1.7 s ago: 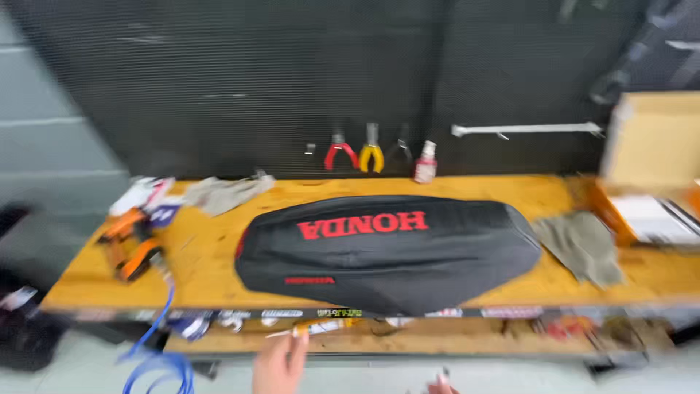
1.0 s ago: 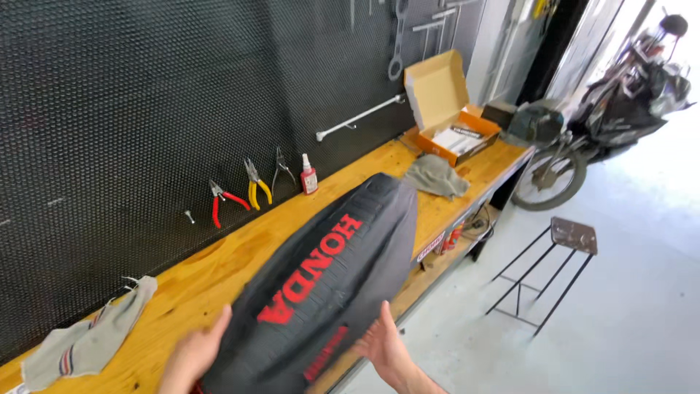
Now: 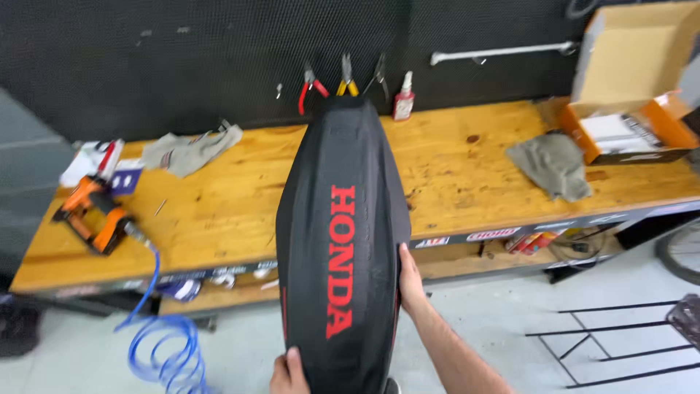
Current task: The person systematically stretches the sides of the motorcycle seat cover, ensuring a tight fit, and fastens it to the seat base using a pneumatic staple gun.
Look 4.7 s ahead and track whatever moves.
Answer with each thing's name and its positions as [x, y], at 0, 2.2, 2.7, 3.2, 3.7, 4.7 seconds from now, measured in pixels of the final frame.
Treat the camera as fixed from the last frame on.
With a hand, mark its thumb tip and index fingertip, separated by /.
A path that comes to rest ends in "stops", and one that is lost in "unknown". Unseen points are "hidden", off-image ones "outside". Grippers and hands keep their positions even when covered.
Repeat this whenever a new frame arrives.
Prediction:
right hand: [405, 248]/[395, 250] [372, 191]/[376, 192] [379, 188]/[377, 195] [380, 189]/[380, 200] [394, 214]/[403, 209] [410, 199]/[418, 218]

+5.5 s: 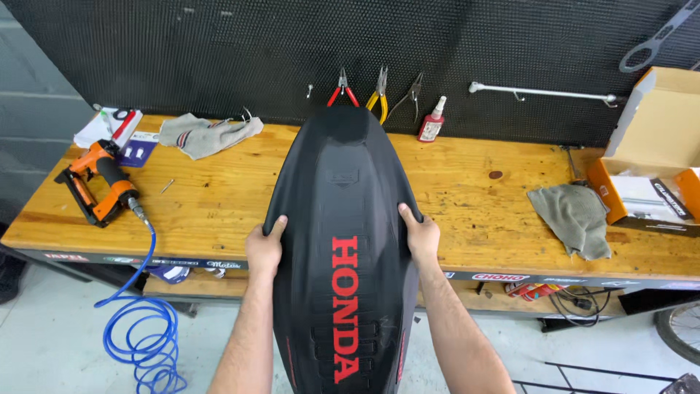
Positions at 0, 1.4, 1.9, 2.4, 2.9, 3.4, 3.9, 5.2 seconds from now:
black motorcycle seat with red HONDA cover: [343, 257] [347, 233] [348, 230] [347, 230] [345, 226] [347, 229] [347, 223] [361, 176]
left hand: [286, 220]/[280, 235] [295, 169]/[290, 184] [290, 149]/[284, 170] [304, 147]/[300, 167] [300, 146]/[302, 167] [300, 143]/[295, 159] [355, 135]/[307, 126] [365, 222]/[354, 169]
right hand: [399, 210]/[409, 228] [399, 171]/[410, 183] [406, 151]/[411, 168] [399, 146]/[401, 161] [394, 139]/[388, 163] [400, 145]/[398, 163] [401, 145]/[406, 156] [378, 231]/[404, 190]

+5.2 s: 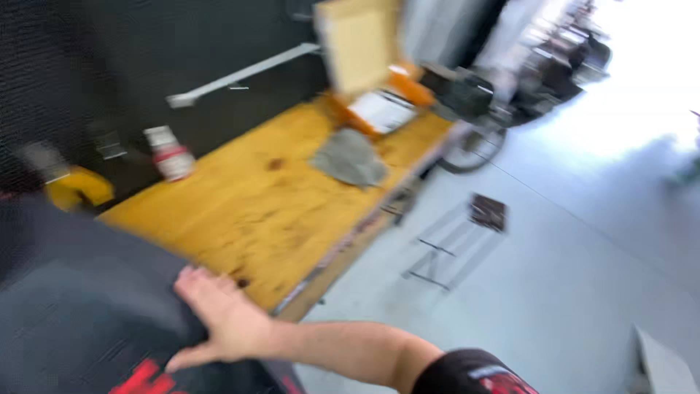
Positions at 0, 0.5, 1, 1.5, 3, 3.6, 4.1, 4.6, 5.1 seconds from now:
black motorcycle seat with red HONDA cover: [109, 323] [183, 288] [146, 289] [155, 307] [196, 260] [173, 271] [139, 308] [155, 319] [158, 319]
right hand: [185, 368]/[185, 286] [235, 352]/[244, 298] [241, 322]/[254, 283] [233, 292]/[251, 257] [254, 290]/[265, 267] [247, 269]/[253, 267] [228, 289]/[239, 273] [232, 280]/[251, 269] [234, 269]/[257, 270]

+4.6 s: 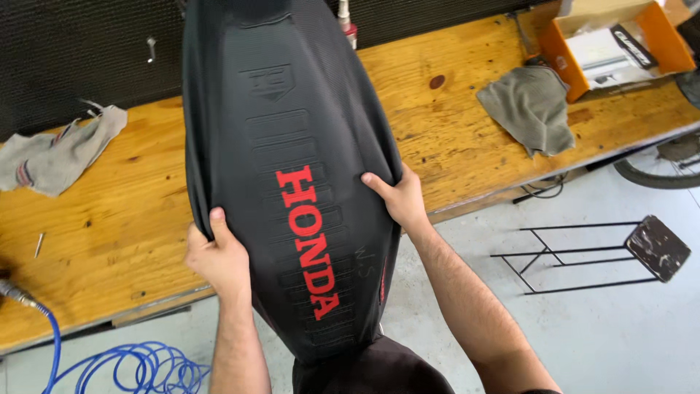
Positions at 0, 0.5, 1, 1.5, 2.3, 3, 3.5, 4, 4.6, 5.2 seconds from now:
black motorcycle seat with red HONDA cover: [292, 181] [293, 182] [296, 178] [297, 175] [302, 180] [300, 183] [304, 188] [305, 184] [331, 200] [329, 196]
left hand: [215, 213]/[217, 232] [200, 207]/[207, 232] [204, 195]/[206, 220] [199, 192]/[207, 216] [208, 187]/[220, 209] [202, 185]/[216, 209] [256, 312]/[251, 313] [270, 344]/[290, 338] [298, 364]/[319, 360] [300, 348]/[319, 340]
right hand: [362, 178]/[380, 176] [367, 169]/[385, 179] [370, 165]/[389, 177] [382, 153]/[389, 178] [383, 155]/[389, 177] [386, 153]/[389, 171] [384, 263]/[393, 249] [391, 317]/[384, 307] [424, 314]/[417, 323] [421, 314]/[402, 311]

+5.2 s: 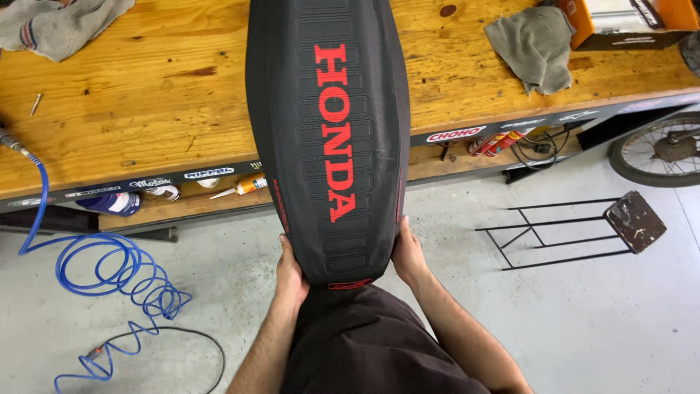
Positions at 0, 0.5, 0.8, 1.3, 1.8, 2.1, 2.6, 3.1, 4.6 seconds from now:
black motorcycle seat with red HONDA cover: [330, 98] [333, 105] [332, 105] [331, 105] [333, 107] [330, 107] [331, 108] [331, 107] [343, 70]
left hand: [284, 237]/[303, 242] [290, 245]/[300, 240] [292, 250]/[303, 256] [296, 246]/[298, 253] [319, 270]/[301, 273] [317, 267]/[300, 273] [308, 258]/[297, 252] [315, 265]/[301, 276] [395, 246]/[401, 233]
right hand: [402, 224]/[384, 225] [398, 235]/[392, 240] [398, 230]/[389, 241] [398, 248]/[396, 242] [382, 262]/[393, 266] [393, 251]/[393, 268] [396, 249]/[395, 259] [388, 248]/[396, 263] [391, 248]/[384, 263]

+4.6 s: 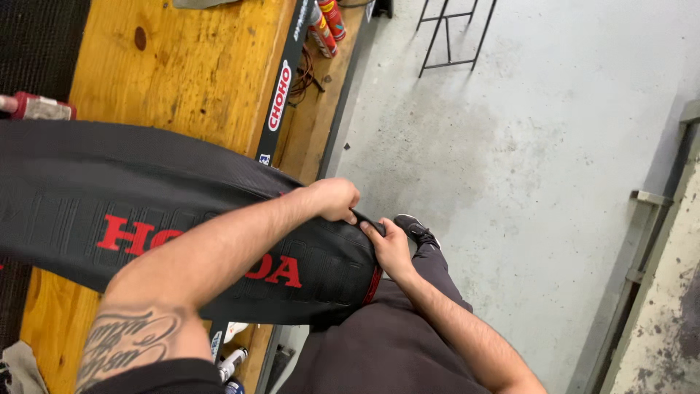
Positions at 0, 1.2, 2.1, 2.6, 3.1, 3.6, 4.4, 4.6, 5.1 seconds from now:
black motorcycle seat with red HONDA cover: [148, 213] [149, 214] [140, 224] [140, 216] [150, 219] [148, 221] [177, 225] [187, 217] [183, 223]
left hand: [358, 231]/[350, 217] [325, 207]/[309, 194] [326, 210]/[303, 187] [308, 194]/[282, 171] [305, 194]/[291, 173] [323, 205]/[305, 185] [235, 265]/[240, 265] [236, 336]/[238, 339] [265, 324]/[273, 320]
right hand: [362, 230]/[373, 243] [348, 226]/[352, 231] [324, 207]/[325, 222] [325, 204]/[336, 217] [319, 211]/[322, 222] [319, 217]/[320, 214] [322, 209]/[322, 208] [321, 215]/[332, 198] [327, 211]/[325, 205]

